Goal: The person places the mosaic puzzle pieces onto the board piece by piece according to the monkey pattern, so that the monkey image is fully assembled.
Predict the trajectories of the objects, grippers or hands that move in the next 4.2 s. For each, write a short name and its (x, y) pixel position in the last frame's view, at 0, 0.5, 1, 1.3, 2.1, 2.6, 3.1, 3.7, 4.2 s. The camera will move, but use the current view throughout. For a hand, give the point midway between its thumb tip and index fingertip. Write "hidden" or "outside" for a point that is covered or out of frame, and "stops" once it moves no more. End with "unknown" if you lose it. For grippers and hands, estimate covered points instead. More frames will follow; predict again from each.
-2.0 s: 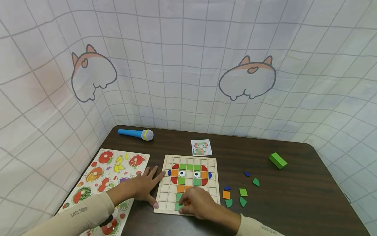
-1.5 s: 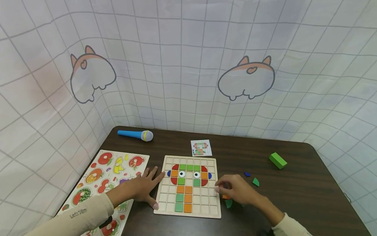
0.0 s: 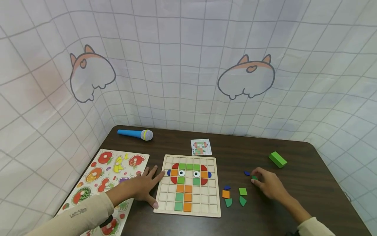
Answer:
green quarter-circle tile: (254, 178) (222, 187) (198, 194) (196, 195) (196, 198) stops
right hand: (248, 175) (218, 185) (196, 193) (193, 195) (196, 196) (212, 188) (239, 188) (240, 187) (239, 185)

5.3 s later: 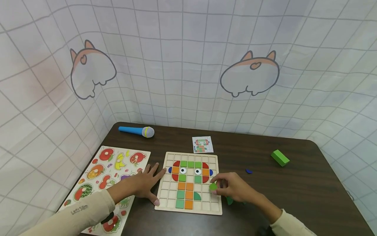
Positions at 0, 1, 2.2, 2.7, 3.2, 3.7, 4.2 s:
lime green square tile: (213, 187) (172, 194) stops
green quarter-circle tile: (244, 200) (244, 200) (244, 200) (244, 198) (244, 199) (244, 199) (227, 199)
right hand: (210, 185) (173, 192) (231, 189) (240, 196) (239, 196) (238, 197) (222, 198)

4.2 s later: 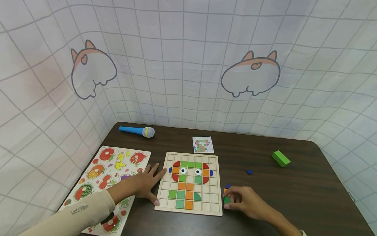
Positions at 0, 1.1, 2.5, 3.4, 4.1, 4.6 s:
green quarter-circle tile: (227, 200) (175, 185) stops
right hand: (222, 198) (175, 184) (195, 179) (224, 189) (222, 187) (221, 186)

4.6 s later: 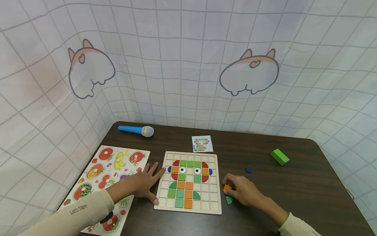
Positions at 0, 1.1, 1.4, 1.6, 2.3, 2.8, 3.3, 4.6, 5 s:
orange square tile: (227, 189) (176, 202) (172, 202) stops
right hand: (221, 185) (174, 199) (171, 201) (171, 200) (170, 201) (170, 200) (200, 186) (224, 197) (221, 197)

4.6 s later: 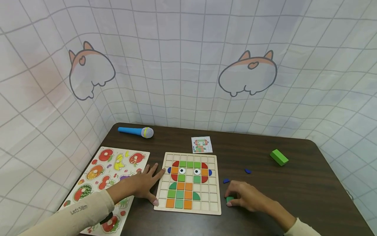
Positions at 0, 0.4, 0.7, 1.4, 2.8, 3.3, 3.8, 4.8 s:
green quarter-circle tile: (229, 199) (227, 198) (217, 196) (184, 196) (163, 202) stops
right hand: (224, 198) (220, 198) (212, 195) (182, 194) (165, 201) (164, 201) (164, 201) (172, 187)

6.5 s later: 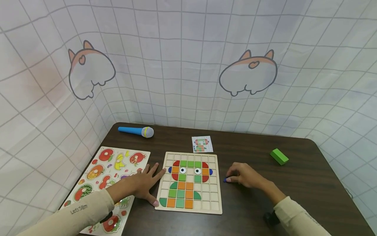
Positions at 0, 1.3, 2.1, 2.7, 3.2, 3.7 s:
blue semicircle tile: (226, 180) (194, 182) (167, 188) (163, 192) stops
right hand: (225, 177) (190, 182) (166, 187) (162, 189) (162, 187) (204, 170)

